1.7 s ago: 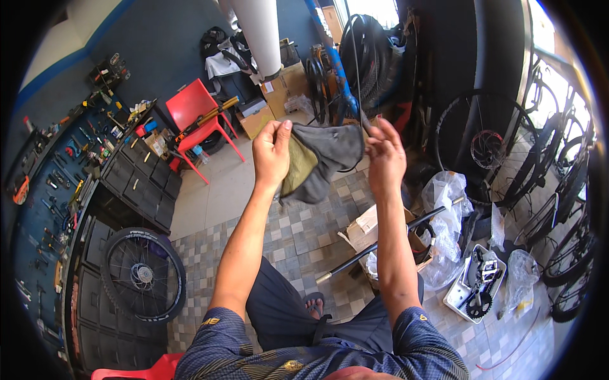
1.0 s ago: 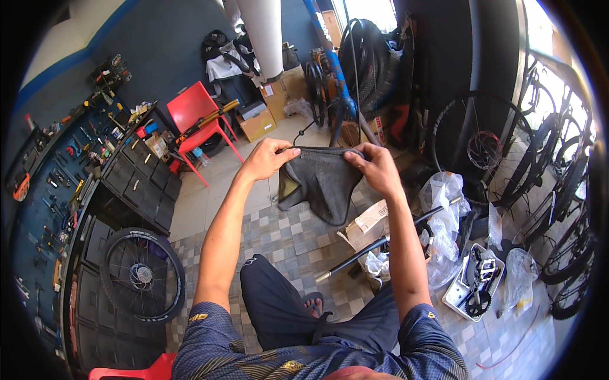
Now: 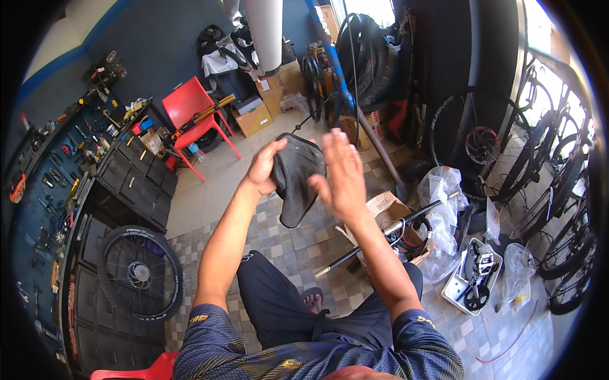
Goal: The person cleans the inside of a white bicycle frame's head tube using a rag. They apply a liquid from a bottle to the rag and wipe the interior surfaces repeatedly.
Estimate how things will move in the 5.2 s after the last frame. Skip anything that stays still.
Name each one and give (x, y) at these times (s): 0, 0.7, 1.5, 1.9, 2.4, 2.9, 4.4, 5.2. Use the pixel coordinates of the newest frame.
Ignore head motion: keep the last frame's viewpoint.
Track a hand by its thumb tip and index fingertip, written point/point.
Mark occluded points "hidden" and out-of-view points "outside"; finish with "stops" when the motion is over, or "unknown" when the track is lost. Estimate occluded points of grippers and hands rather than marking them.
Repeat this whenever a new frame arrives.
grey and olive-green rag: (297, 176) (325, 160) (271, 57) (278, 63) (339, 44) (409, 86) (328, 54) (353, 71)
left hand: (288, 137)/(303, 140) (291, 127)/(293, 116) unknown
right hand: (312, 179)/(327, 142) (358, 142)/(344, 136) outside outside (333, 19)/(334, 4) (317, 1)/outside outside outside

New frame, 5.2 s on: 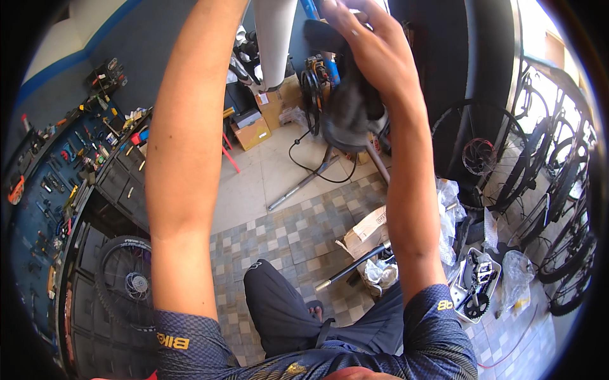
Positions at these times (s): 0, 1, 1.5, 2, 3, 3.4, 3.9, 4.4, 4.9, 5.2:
grey and olive-green rag: (350, 95) (302, 68) (354, 92) (333, 137) (334, 111) (281, 105) (293, 108) (291, 67) (432, 79) (376, 59)
right hand: (327, 9)/(328, 13) outside outside/(292, 22) (317, 89)/(319, 85) (343, 62)/(338, 51) (350, 9)/outside (329, 13)/outside (295, 23)/(289, 8) (381, 30)/(372, 9) (369, 73)/(368, 45)

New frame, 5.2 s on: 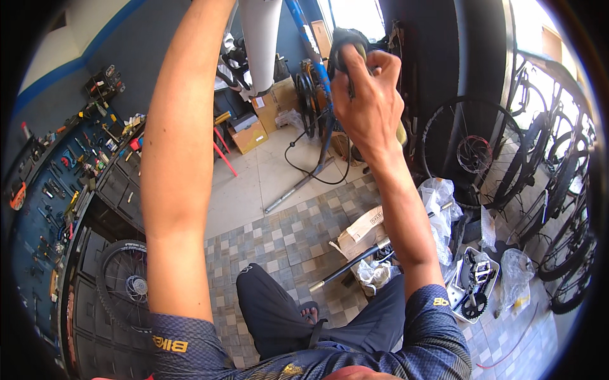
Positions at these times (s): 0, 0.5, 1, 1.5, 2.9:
grey and olive-green rag: (350, 62) (415, 93) (386, 94) (340, 120) (352, 118)
right hand: (345, 76)/(341, 48) (321, 20)/outside (300, 33)/outside (352, 15)/(357, 46) (372, 38)/(368, 63)

